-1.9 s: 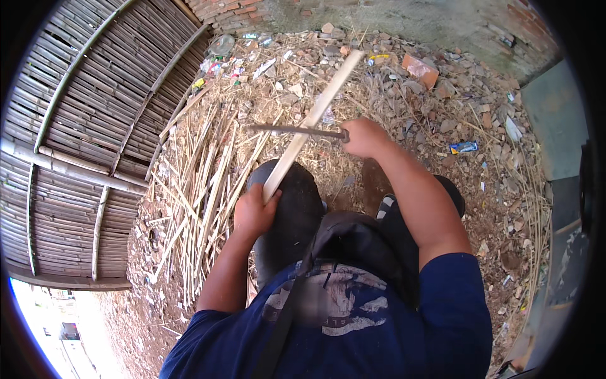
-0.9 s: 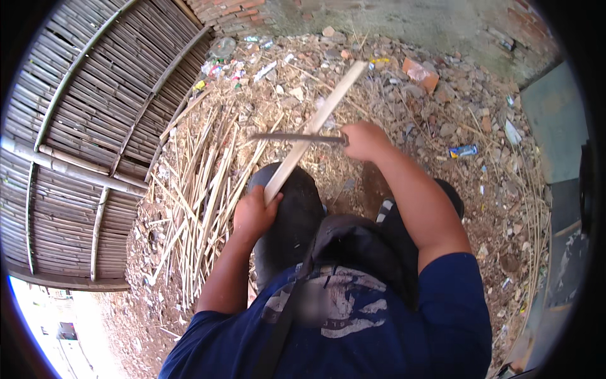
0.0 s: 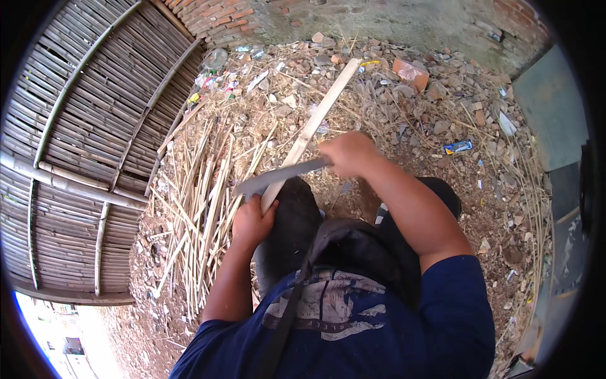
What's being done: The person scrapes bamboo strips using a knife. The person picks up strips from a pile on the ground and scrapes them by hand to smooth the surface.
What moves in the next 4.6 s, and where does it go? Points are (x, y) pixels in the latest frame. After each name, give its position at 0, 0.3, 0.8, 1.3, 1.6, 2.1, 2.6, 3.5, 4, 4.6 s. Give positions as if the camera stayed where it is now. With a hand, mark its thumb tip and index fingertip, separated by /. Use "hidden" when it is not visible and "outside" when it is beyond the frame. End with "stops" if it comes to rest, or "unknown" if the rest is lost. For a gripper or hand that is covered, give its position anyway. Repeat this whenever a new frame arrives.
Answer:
long machete knife: (290, 171) (293, 148) (320, 108) (292, 158) (304, 142) (298, 140) (309, 141) (306, 131) (303, 138) (294, 149)
right hand: (337, 159)/(336, 152) (338, 158)/(338, 151) (353, 135)/(354, 130) (340, 162)/(340, 156) (349, 149)/(348, 145) (349, 150)/(347, 144) (356, 147)/(352, 139) (352, 144)/(349, 138) (348, 149)/(346, 142) (341, 154)/(338, 148)

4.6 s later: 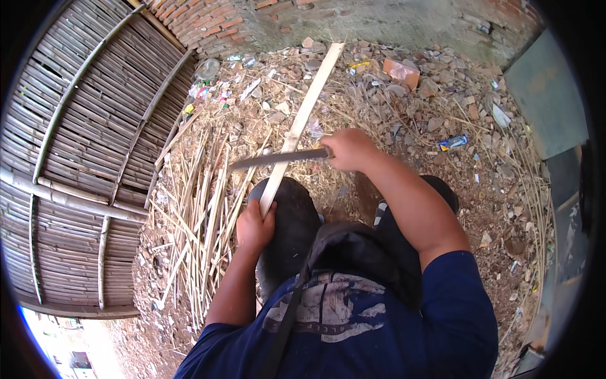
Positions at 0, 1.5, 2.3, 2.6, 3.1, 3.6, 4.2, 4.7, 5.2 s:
long machete knife: (287, 156) (294, 143) (286, 182) (324, 90) (287, 146) (296, 157) (401, 55) (387, 60) (400, 87)
wide flat bamboo strip: (297, 128) (316, 119) (312, 124) (303, 124) (300, 126) (300, 129) (233, 161) (176, 219) (173, 224)
left hand: (275, 205)/(259, 210) (272, 205)/(259, 208) (273, 202)/(261, 203) (271, 206)/(259, 209) (274, 205)/(260, 208) (274, 206)/(261, 210) (243, 229)/(232, 232) (203, 259)/(192, 264) (260, 287)/(252, 288)
right hand: (334, 159)/(331, 153) (340, 153)/(336, 149) (330, 163)/(324, 159) (350, 126)/(355, 124) (335, 153)/(336, 148) (344, 147)/(343, 140) (393, 97)/(401, 99) (388, 100)/(399, 101) (413, 116)/(421, 118)

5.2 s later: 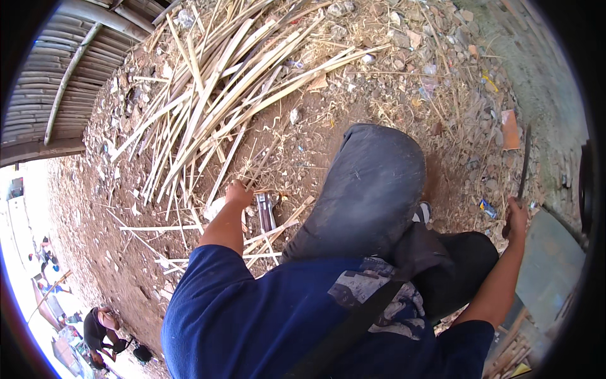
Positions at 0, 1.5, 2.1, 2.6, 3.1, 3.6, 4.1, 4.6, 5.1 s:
long machete knife: (525, 171) (514, 168) (512, 164) (513, 165) (514, 166) (511, 161) (513, 171) (508, 167) (506, 162)
thin grayish bamboo strip: (237, 142) (237, 142) (219, 152) (187, 126) (211, 88) (230, 101) (255, 118) stops
tan bamboo strip: hidden hidden hidden (182, 69) (199, 55) (211, 52) (213, 56) (185, 80) (174, 84)
left hand: (252, 190)/(238, 184) (247, 156)/(241, 156) (213, 163)/(205, 167) (186, 147)/(180, 155) (206, 116)/(199, 120) (207, 113)/(202, 113) (223, 133)/(203, 124) (209, 134)/(199, 127) (219, 120)/(208, 116)
right hand: (510, 194)/(511, 201) (501, 197)/(503, 203) (499, 189)/(500, 194) (499, 190)/(501, 194) (499, 191)/(502, 198) (498, 189)/(500, 194) (498, 200)/(501, 207) (497, 196)/(499, 203) (495, 193)/(498, 199)

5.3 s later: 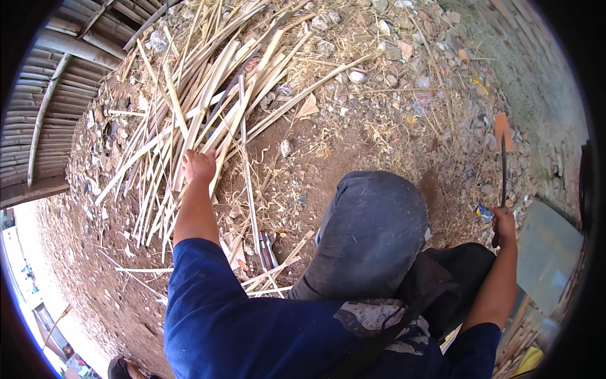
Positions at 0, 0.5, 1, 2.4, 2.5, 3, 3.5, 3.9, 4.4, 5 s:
long machete knife: (504, 175) (502, 175) (505, 171) (487, 174) (484, 174) (464, 186) (485, 168) (493, 163) (470, 182) (466, 179)
narrow pale bamboo strip: hidden hidden (165, 108) (513, 178) (510, 175) (505, 185) (510, 175) (506, 183) (501, 175) (459, 193)
left hand: (210, 152)/(201, 156) (209, 161)/(202, 160) (170, 180)/(166, 185) (445, 230)/(434, 217) (443, 224)/(431, 212) (447, 222)/(432, 212) (447, 221)/(431, 211) (443, 226)/(430, 218) (436, 230)/(414, 226) (382, 262)/(356, 262)
right hand: (494, 207)/(496, 213) (493, 206)/(495, 212) (492, 199)/(495, 200) (480, 220)/(480, 205) (479, 218)/(480, 202) (476, 211)/(476, 201) (482, 212)/(481, 204) (484, 210)/(485, 201) (481, 218)/(483, 207) (468, 218)/(468, 203)

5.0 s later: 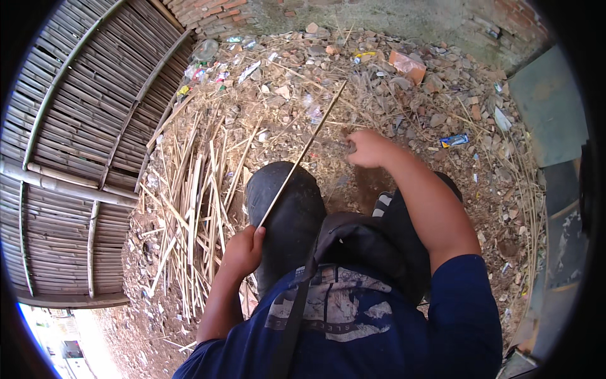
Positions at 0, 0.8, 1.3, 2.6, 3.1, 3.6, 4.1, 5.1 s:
long machete knife: (317, 137) (328, 126) (336, 125) (333, 110) (321, 119) (311, 147) (335, 126) (324, 126)
narrow pale bamboo strip: (304, 152) (309, 158) (310, 159) (308, 161) (299, 160) (305, 163) (298, 165) (303, 157)
left hand: (262, 229)/(254, 240) (260, 234)/(249, 239) (257, 232)/(246, 238) (254, 233)/(244, 241) (248, 236)/(239, 243) (253, 238)/(241, 243) stops
right hand: (353, 159)/(351, 149) (360, 151)/(359, 140) (363, 155)/(362, 147) (369, 142)/(371, 131) (367, 144)/(365, 135) (363, 154)/(361, 142) (364, 152)/(365, 145) (366, 150)/(369, 141)

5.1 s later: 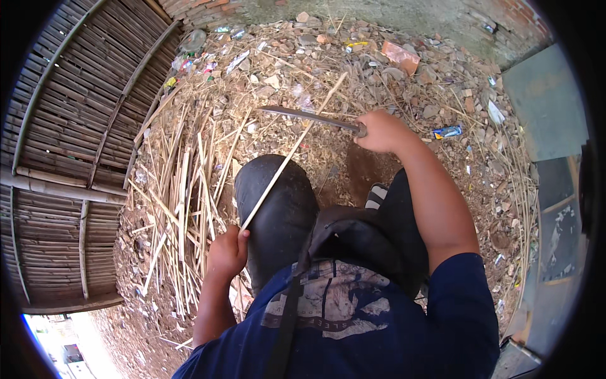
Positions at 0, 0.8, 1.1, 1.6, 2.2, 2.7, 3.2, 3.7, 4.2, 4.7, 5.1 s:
long machete knife: (315, 117) (329, 112) (300, 148) (304, 136) (304, 133) (306, 123) (308, 125) (291, 150) (313, 128) (317, 108) (301, 140)
right hand: (359, 142)/(361, 132) (359, 135)/(360, 124) (350, 144)/(351, 133) (347, 151)/(350, 140) (342, 152)/(345, 144) (348, 148)/(344, 132) (343, 150)/(345, 138) (339, 159)/(339, 144) (347, 152)/(350, 145) (351, 147)/(358, 142) (348, 153)/(347, 146)

